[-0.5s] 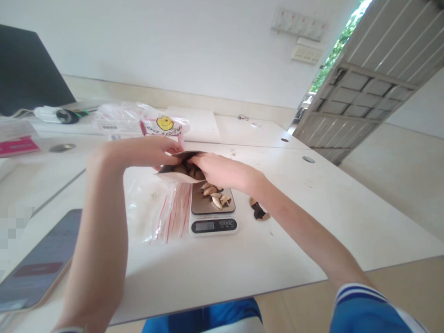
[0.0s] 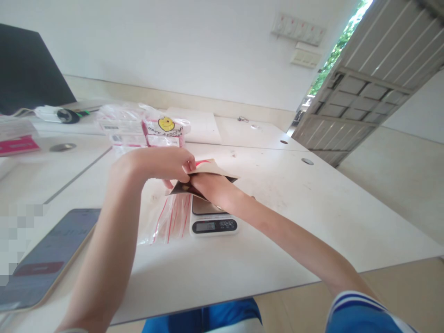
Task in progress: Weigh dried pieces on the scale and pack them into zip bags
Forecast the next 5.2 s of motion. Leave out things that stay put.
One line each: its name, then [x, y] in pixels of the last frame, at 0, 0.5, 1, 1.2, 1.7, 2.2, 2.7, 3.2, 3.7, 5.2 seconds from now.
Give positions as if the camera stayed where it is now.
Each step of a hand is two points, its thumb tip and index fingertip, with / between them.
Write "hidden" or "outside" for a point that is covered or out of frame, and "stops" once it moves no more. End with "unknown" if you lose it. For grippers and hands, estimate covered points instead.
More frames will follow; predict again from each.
brown kraft paper pouch: [203, 179] [204, 176] [192, 149] stops
pale rounded dried piece: hidden [192, 187] [201, 203] [202, 204] [207, 204] stops
black curled dried piece: [260, 214] [260, 214] [260, 214] [260, 214] [260, 214] [260, 214] [260, 214] [259, 214] [250, 199] [257, 207]
tan and black dried piece: [253, 202] [253, 202] [253, 202] [253, 202] [253, 202] [253, 202] [253, 202] [253, 202] [245, 192] [245, 192]
left hand: [185, 181]/[191, 180] [187, 179]/[192, 183] [175, 118]/[177, 114] [177, 124]/[176, 113] [180, 118]/[188, 120] [195, 160]/[192, 162] [195, 163]/[191, 168] [211, 195]/[206, 191] [166, 215]/[168, 197] unknown
right hand: [187, 183]/[188, 191] [196, 189]/[190, 190] [203, 208]/[203, 204] [198, 208]/[203, 200] [255, 217]/[253, 205] [266, 222]/[269, 211] [265, 222]/[268, 211] [256, 217]/[253, 208] [250, 203]/[247, 193] [226, 203]/[222, 196]

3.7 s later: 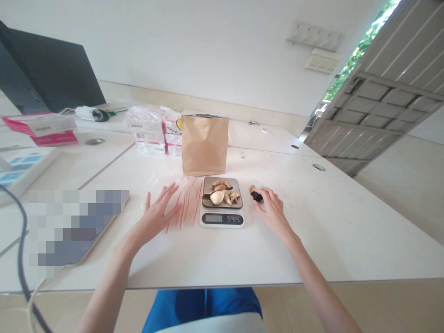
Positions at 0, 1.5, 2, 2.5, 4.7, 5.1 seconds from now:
clear zip bag with red seal: [183, 201] hidden hidden [182, 198] [188, 196] [209, 202]
bunch of tan dried pieces: [221, 186] [221, 186] [221, 186] hidden hidden [209, 202]
cream angular dried pieces: [232, 197] [232, 196] [239, 190] [184, 197] hidden hidden
right hand: [257, 201]/[254, 192] [234, 197]/[231, 191] [241, 193]/[238, 188] [210, 182]/[204, 179] [192, 207]/[197, 194] [231, 191]/[223, 191]

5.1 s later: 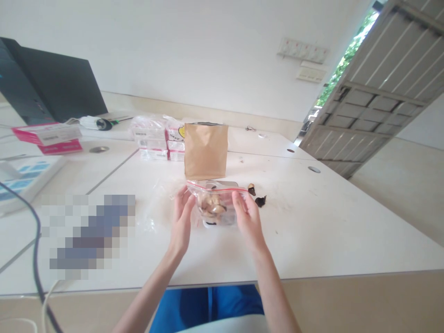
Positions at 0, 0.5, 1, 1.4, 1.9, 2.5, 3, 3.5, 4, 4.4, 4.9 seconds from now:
clear zip bag with red seal: [212, 203] [218, 212] [221, 219] [223, 222] [220, 225] [222, 229] [224, 228] [225, 232] [222, 230] [219, 231] [221, 234]
bunch of tan dried pieces: [214, 203] [219, 213] [222, 221] [224, 223] [222, 226] [224, 229] [226, 229] [227, 233] [224, 230] [222, 233] [224, 235]
left hand: [191, 193]/[189, 184] [194, 197]/[194, 200] [196, 204]/[201, 207] [197, 206]/[199, 213] [195, 210]/[196, 211] [197, 212]/[195, 213] [202, 215]/[201, 213] [205, 219]/[204, 221] [202, 221]/[200, 220] [200, 221]/[199, 222] [196, 220]/[194, 223]
right hand: [234, 192]/[225, 193] [244, 198]/[235, 202] [252, 203]/[242, 204] [256, 208]/[246, 215] [248, 213]/[243, 209] [253, 216]/[249, 219] [247, 216]/[248, 210] [250, 220]/[249, 220] [247, 219]/[248, 214] [245, 219]/[238, 220] [246, 219]/[243, 220]

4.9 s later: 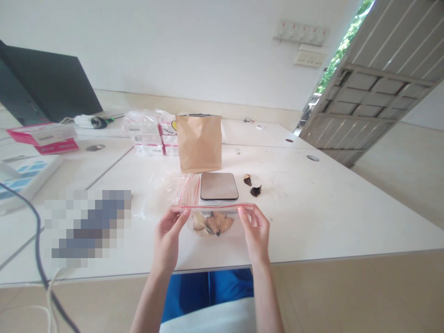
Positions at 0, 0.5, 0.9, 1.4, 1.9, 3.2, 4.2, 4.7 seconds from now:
clear zip bag with red seal: [214, 222] [214, 221] [213, 225] [216, 226] [213, 225] [218, 227] stops
bunch of tan dried pieces: [217, 224] [217, 225] [217, 227] [220, 228] [217, 226] [222, 228] stops
left hand: [188, 210]/[187, 214] [189, 210]/[191, 213] [188, 210]/[189, 214] [198, 215]/[200, 210] [196, 212]/[197, 212] [200, 213]/[203, 215] [209, 219]/[210, 216] [209, 215]/[209, 216]
right hand: [239, 207]/[236, 209] [239, 209]/[232, 207] [232, 214]/[229, 211] [235, 212]/[231, 211] [232, 213]/[230, 213] [240, 215]/[237, 214] [235, 212]/[231, 210] [234, 212]/[231, 214]

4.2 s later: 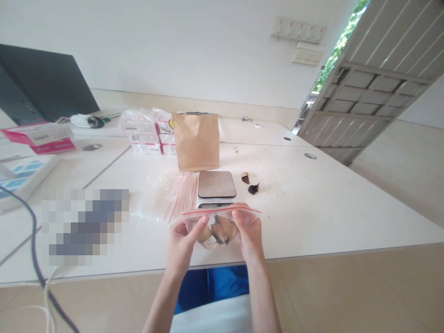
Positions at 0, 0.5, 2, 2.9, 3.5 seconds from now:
clear zip bag with red seal: [219, 228] [219, 227] [214, 229] [214, 227] [274, 177]
bunch of tan dried pieces: [222, 229] [221, 228] [215, 232] [220, 229] [276, 178]
left hand: [206, 217]/[207, 214] [206, 213]/[206, 214] [214, 214]/[213, 218] [194, 195]/[210, 201] [188, 135]/[194, 130]
right hand: [232, 210]/[228, 208] [231, 209]/[229, 211] [217, 213]/[215, 214] [240, 201]/[222, 210] [309, 181]/[315, 187]

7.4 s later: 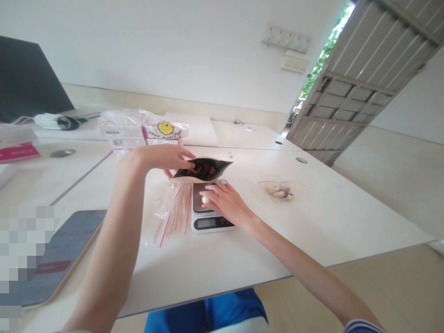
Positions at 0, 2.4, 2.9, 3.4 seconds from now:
brown kraft paper pouch: [201, 170] [207, 178] [204, 177] hidden
left hand: [194, 167]/[197, 161] [196, 176]/[199, 179] [190, 177]/[196, 181] unknown
right hand: [203, 206]/[202, 195] [193, 182]/[190, 181] [209, 188]/[201, 187] [219, 183]/[209, 181]

